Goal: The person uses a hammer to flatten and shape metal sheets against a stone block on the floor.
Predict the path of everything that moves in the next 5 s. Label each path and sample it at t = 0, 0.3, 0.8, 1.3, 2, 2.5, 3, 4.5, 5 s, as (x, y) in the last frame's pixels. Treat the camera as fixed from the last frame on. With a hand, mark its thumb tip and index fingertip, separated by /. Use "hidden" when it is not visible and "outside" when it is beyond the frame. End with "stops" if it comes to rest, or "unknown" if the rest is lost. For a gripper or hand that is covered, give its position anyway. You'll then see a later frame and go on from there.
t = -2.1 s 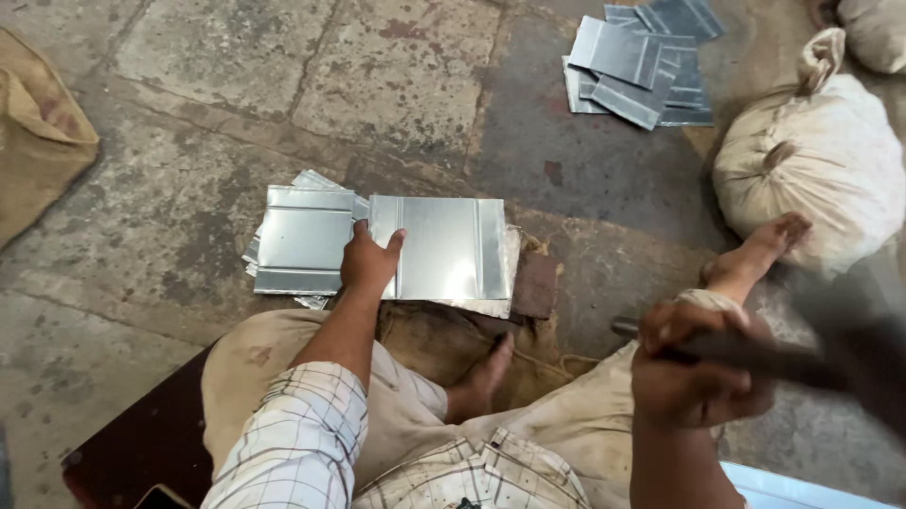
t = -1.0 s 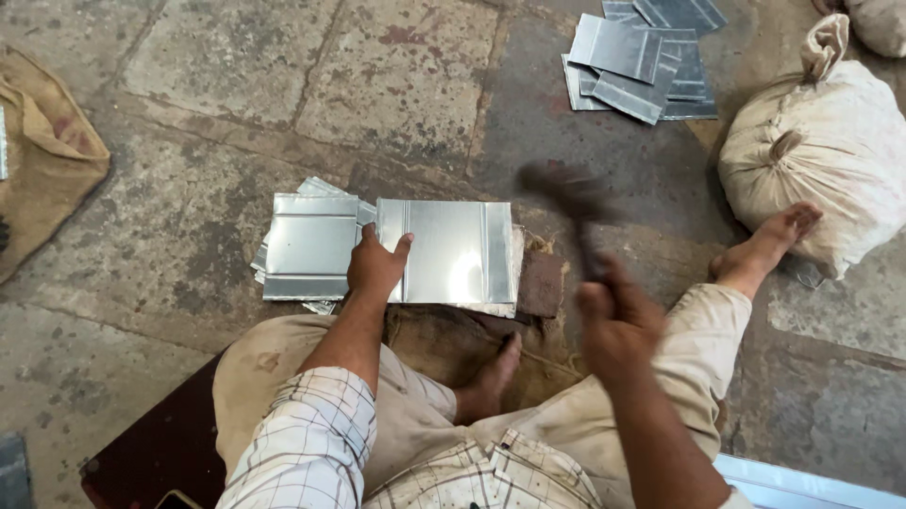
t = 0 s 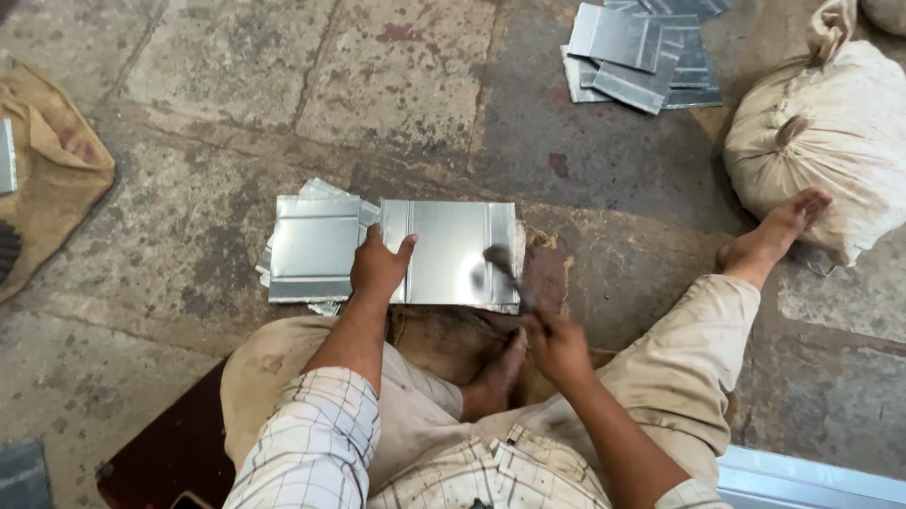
ball-peen hammer: (515, 281) (619, 199) (524, 249) (527, 274) (518, 254) (564, 273) (781, 301) (541, 250) (756, 283)
right hand: (537, 305)/(543, 289) (619, 258)/(638, 228) (538, 293)/(543, 272) (536, 299)/(543, 288) (530, 279)/(539, 265) (554, 295)/(555, 278) (666, 307)/(668, 265) (543, 269)/(550, 252) (649, 290)/(659, 262)

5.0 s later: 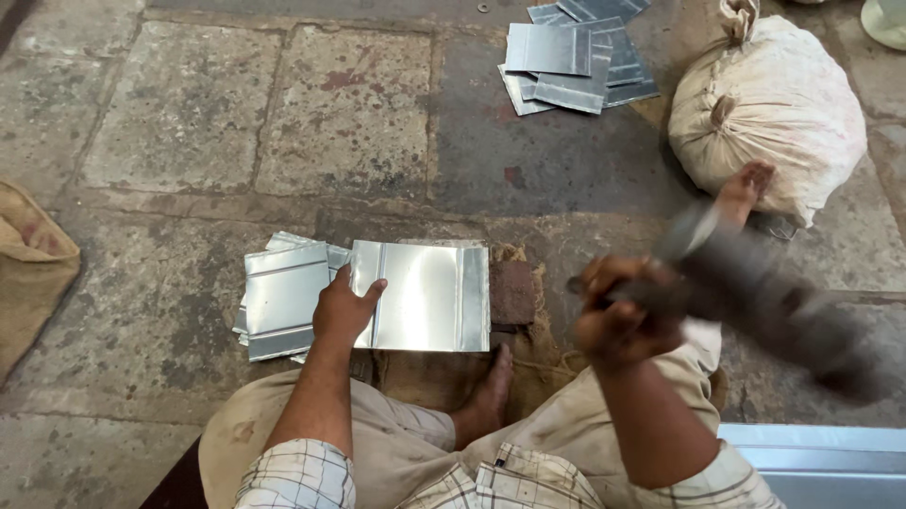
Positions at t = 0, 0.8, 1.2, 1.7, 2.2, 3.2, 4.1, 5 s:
ball-peen hammer: (715, 297) (515, 267) (626, 178) (496, 239) (503, 259) (494, 300) (495, 307) (494, 298)
ribbed galvanized metal sheet: (419, 297) (424, 295) (423, 297) (425, 298) (421, 297) (412, 282) (410, 281) (433, 281)
left hand: (389, 282)/(346, 265) (391, 281)/(349, 265) (392, 282)/(350, 263) (392, 281)/(349, 262) (391, 284)/(353, 265) (376, 264)/(342, 261) (379, 267)/(335, 250) (327, 287)/(426, 225)
right hand: (614, 318)/(619, 288) (512, 295)/(515, 278) (598, 255)/(607, 219) (524, 278)/(530, 258) (517, 297)/(523, 287) (497, 341)/(508, 303) (451, 462)/(427, 450) (498, 372)/(473, 344)

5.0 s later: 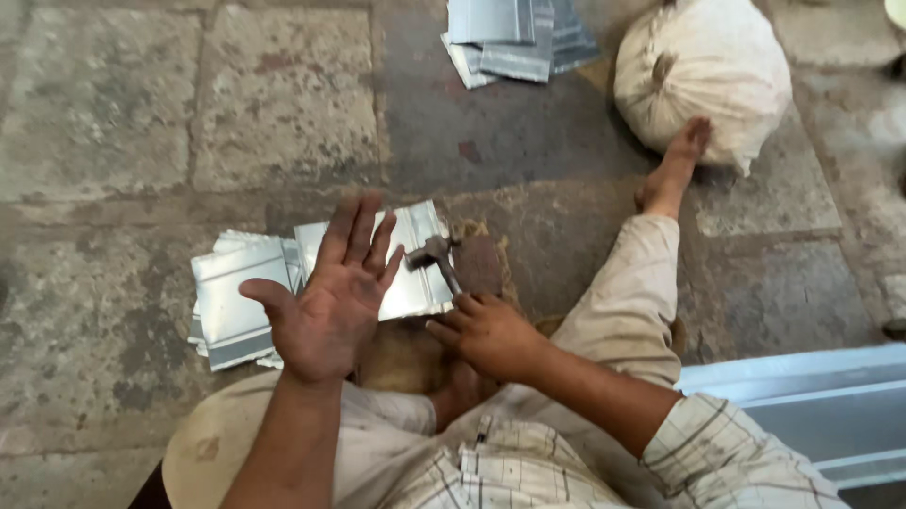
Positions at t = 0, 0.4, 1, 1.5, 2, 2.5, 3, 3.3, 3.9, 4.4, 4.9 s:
ball-peen hammer: (449, 276) (449, 274) (453, 278) (455, 279) (461, 285) (562, 281) (493, 256) (459, 302) (467, 307) (510, 296) (528, 278)
ribbed galvanized metal sheet: (385, 264) (385, 264) (385, 264) (374, 273) (377, 274) (375, 269) (372, 268) (372, 267) (374, 261) (374, 263) (360, 265)
left hand: (267, 284)/(367, 210) (327, 277)/(389, 240) (480, 343)/(482, 325) (325, 243)/(300, 230) (317, 256)/(324, 275) (332, 257)/(325, 268) (330, 254)/(322, 266) (331, 253)/(319, 266) (331, 251)/(320, 263) (332, 250)/(322, 267) (321, 255)/(291, 259)
right hand: (461, 346)/(433, 322) (460, 340)/(434, 317) (462, 351)/(453, 344) (467, 340)/(459, 313) (470, 320)/(476, 332) (531, 311)/(535, 316) (505, 307)/(512, 308) (477, 332)/(487, 328) (487, 339)/(497, 333) (521, 330)/(523, 351) (538, 325)/(543, 331)

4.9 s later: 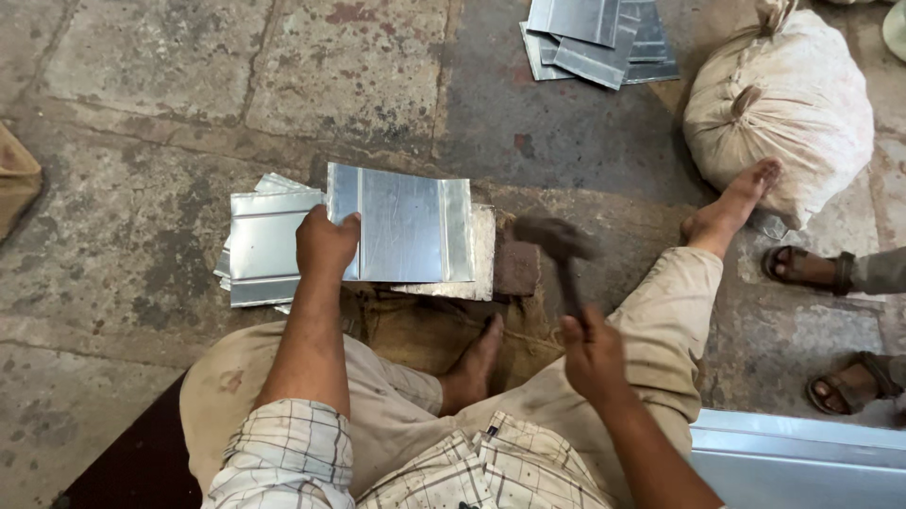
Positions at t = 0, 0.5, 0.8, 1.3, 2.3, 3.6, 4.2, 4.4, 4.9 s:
ball-peen hammer: (565, 273) (518, 280) (533, 285) (522, 267) (499, 256) (504, 251) (503, 249) (496, 260) (528, 274)
ribbed galvanized metal sheet: (399, 228) (401, 226) (403, 225) (404, 227) (406, 227) (403, 247) stops
left hand: (357, 210)/(326, 208) (359, 210)/(329, 205) (359, 210)/(328, 203) (362, 210)/(329, 201) (364, 209)/(332, 198) (363, 223)/(341, 214) (360, 225)/(337, 216) (360, 224)/(338, 217) (362, 224)/(348, 223)
right hand: (566, 323)/(568, 329) (532, 323)/(543, 328) (534, 323)/(543, 315) (524, 302)/(540, 300) (514, 291)/(527, 293) (519, 288)/(530, 287) (512, 287)/(521, 287) (512, 303)/(520, 299) (529, 303)/(532, 322)

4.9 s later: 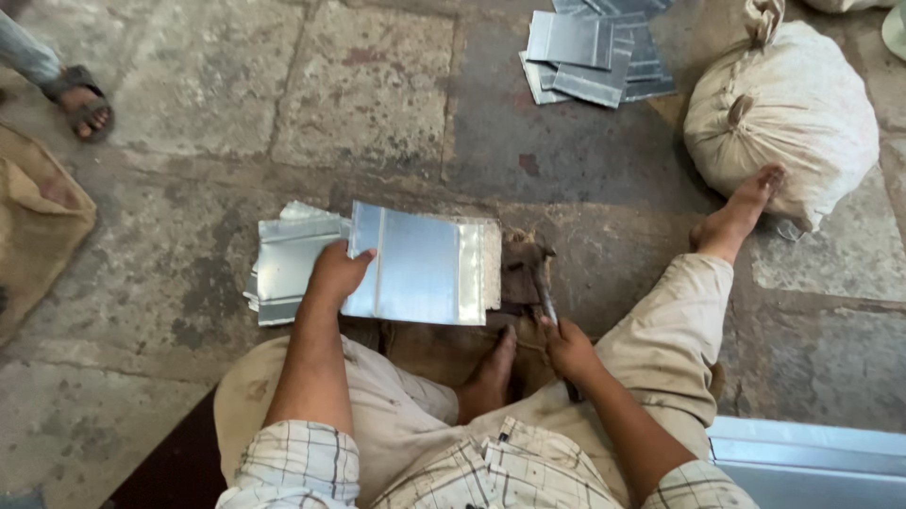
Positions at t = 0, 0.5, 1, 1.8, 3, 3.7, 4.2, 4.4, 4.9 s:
ball-peen hammer: (542, 287) (532, 287) (530, 284) (823, 410) (784, 301) (795, 359) (704, 224) (756, 394) (777, 297)
ribbed galvanized metal sheet: (416, 267) (407, 215) (418, 265) (413, 251) (422, 249) (424, 252) stops
left hand: (377, 246)/(365, 246) (360, 224)/(351, 221) (360, 252)/(334, 228) (394, 238)/(343, 253) (398, 233)/(348, 247) stops
right hand: (545, 316)/(549, 336) (528, 300)/(531, 323) (525, 300)/(521, 314) (708, 364)/(724, 345) (652, 294)/(659, 293) (701, 319)/(706, 321) (620, 268)/(621, 265) (624, 323)/(637, 310) (645, 283)/(654, 286)

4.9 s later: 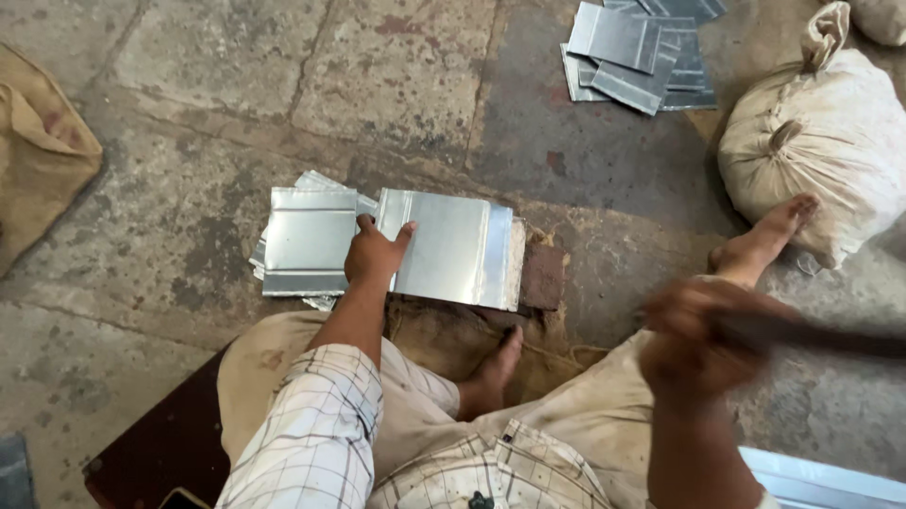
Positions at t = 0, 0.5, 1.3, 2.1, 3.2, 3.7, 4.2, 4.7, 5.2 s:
ball-peen hammer: (828, 339) (541, 260) (580, 242) (796, 306) (515, 257) (528, 281) (746, 364) (707, 231) (545, 210)
ribbed galvanized metal sheet: (443, 247) (440, 249) (442, 253) (441, 259) (440, 262) stops
right hand: (685, 306)/(695, 311) (545, 324)/(553, 321) (586, 283)/(574, 292) (716, 334)/(675, 294) (530, 295)/(537, 304) (517, 300)/(517, 301) (674, 366)/(637, 324) (682, 281)/(634, 285) (550, 262)/(553, 272)

